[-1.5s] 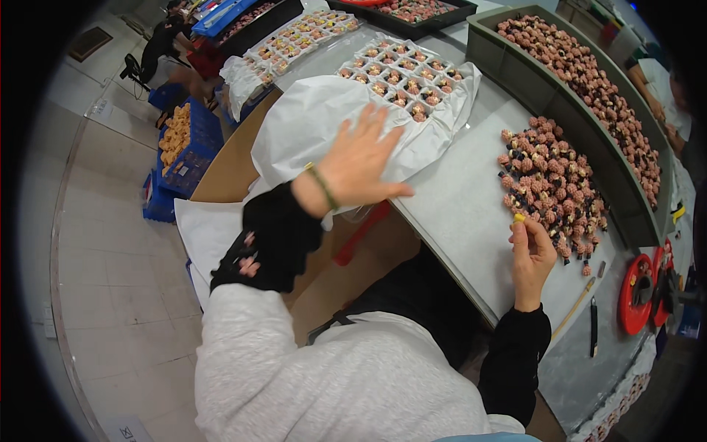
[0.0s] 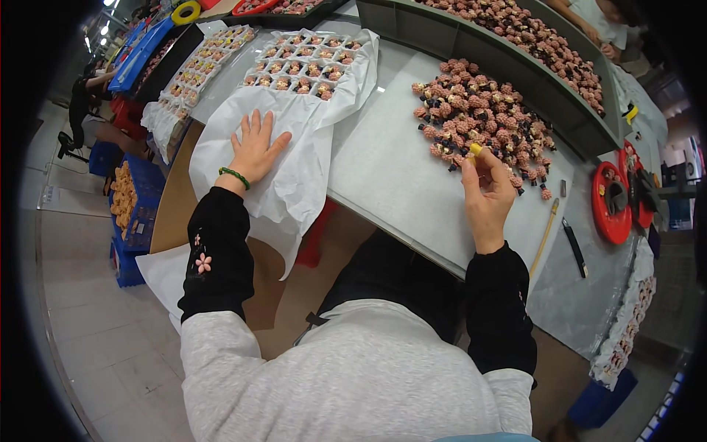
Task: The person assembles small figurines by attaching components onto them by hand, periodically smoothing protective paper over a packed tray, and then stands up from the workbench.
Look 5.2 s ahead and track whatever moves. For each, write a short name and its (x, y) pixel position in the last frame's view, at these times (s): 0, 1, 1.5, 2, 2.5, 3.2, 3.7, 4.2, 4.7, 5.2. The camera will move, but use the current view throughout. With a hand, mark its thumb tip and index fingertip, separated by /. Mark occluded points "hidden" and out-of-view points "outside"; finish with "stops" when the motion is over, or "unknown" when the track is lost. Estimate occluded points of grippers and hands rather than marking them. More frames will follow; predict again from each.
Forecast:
pink and black figurine: hidden hidden hidden (448, 138) (455, 141) (450, 161) (441, 156) (422, 150) (448, 158) (446, 162)
left hand: (288, 140)/(268, 114) (444, 88)/(275, 4) unknown
right hand: (467, 163)/(475, 147) (474, 157)/(479, 144) (476, 162)/(480, 148) (471, 164)/(475, 154) (470, 162)/(472, 149) (460, 167)/(466, 155) (455, 174)/(460, 160) (443, 142)/(456, 127) (448, 169)/(459, 143) (450, 173)/(466, 148)

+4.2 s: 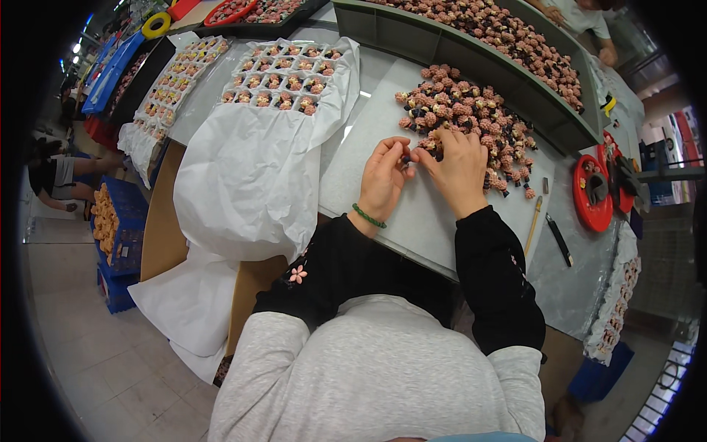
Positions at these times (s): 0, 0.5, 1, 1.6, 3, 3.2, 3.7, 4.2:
pink and black figurine: (404, 158) (429, 166) (429, 168) (430, 165) hidden (218, 115) stops
white protective paper sheet: (252, 168) (252, 168) (252, 168) (252, 168) (267, 164) (271, 163) (252, 168) (252, 168)
left hand: (396, 145)/(407, 140) (425, 163)/(433, 156) (422, 163)/(431, 151) (430, 168)/(435, 150) (231, 111)/(217, 104) (237, 109)/(215, 102) (393, 135)/(388, 122) (411, 133)/(406, 127)
right hand: (427, 151)/(439, 136) (434, 179)/(445, 154) (436, 182)/(450, 158) (447, 177)/(451, 159) (453, 172)/(446, 161) (454, 173)/(447, 162) (459, 176)/(453, 165) (453, 175)/(450, 163)

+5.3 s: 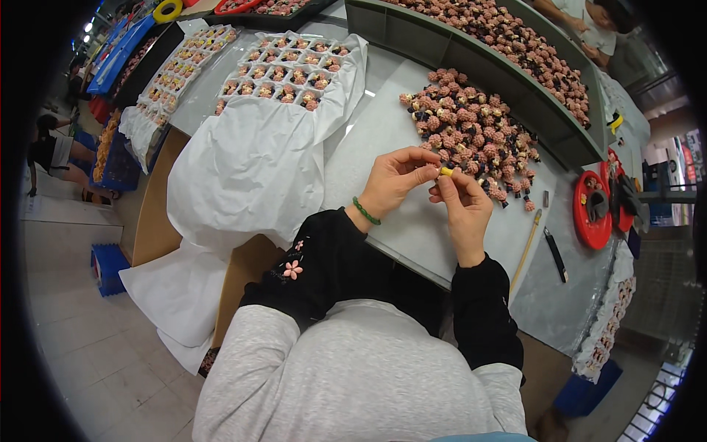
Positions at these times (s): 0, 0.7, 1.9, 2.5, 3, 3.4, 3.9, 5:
pink and black figurine: (436, 170) (400, 147) (436, 169) (435, 170) (436, 171) (438, 172) (516, 257) hidden
left hand: (431, 171)/(437, 157) (416, 153)/(416, 134) (431, 160)/(437, 163) (431, 161)/(434, 168) (432, 160)/(436, 171) (434, 163)/(442, 166) (430, 181)/(440, 167) (549, 361)/(554, 358)
right hand: (445, 181)/(443, 170) (461, 178)/(471, 159) (442, 180)/(452, 159) (443, 179)/(450, 160) (445, 180)/(451, 162) (441, 184)/(451, 164) (531, 255)/(533, 244) (357, 403)/(352, 402)

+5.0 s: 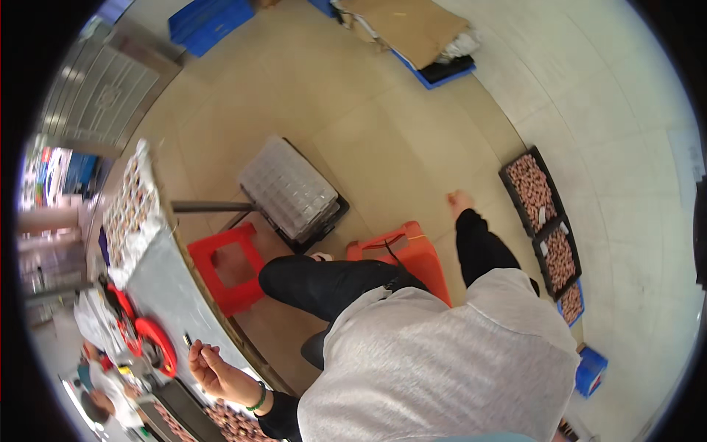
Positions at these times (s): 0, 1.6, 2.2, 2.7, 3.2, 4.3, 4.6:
left hand: (203, 353)/(197, 345) (286, 425)/(281, 424) (326, 441)/(322, 439) outside (277, 441)/(272, 437) outside outside/(280, 441)

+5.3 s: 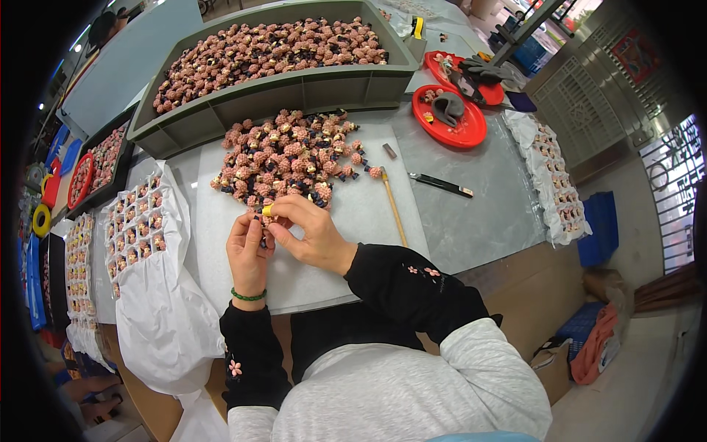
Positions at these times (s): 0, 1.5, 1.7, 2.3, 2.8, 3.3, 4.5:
pink and black figurine: (264, 228) (263, 224) (263, 224) (263, 225) (260, 223) (254, 219) (110, 289)
left hand: (253, 220)/(259, 216) (253, 220)/(261, 216) (253, 218)/(261, 213) (254, 220)/(261, 211) (272, 220)/(262, 198) (265, 221)/(258, 199) (123, 284)/(112, 271)
right hand: (275, 229)/(272, 212) (270, 228)/(272, 215) (272, 223)/(272, 213) (272, 225)/(269, 214) (285, 216)/(282, 186) (289, 209)/(287, 193) (295, 202)/(286, 201)

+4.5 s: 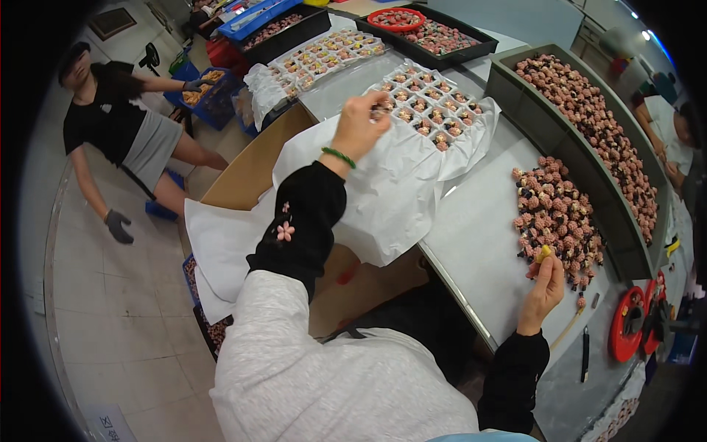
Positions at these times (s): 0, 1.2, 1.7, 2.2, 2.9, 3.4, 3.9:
pink and black figurine: (381, 107) (369, 118) (369, 118) hidden hidden hidden hidden
left hand: (387, 118)/(390, 101) (447, 176)/(450, 143) (498, 181)/(514, 165) (248, 339)/(242, 324) (192, 383)/(195, 382) (172, 347)/(177, 348) (168, 333)/(169, 333)
right hand: (551, 261)/(545, 251) (544, 262)/(540, 247) (486, 279)/(489, 271) (493, 273)/(493, 263) (197, 309)/(192, 301) (167, 253)/(166, 247) (172, 193)/(174, 190)

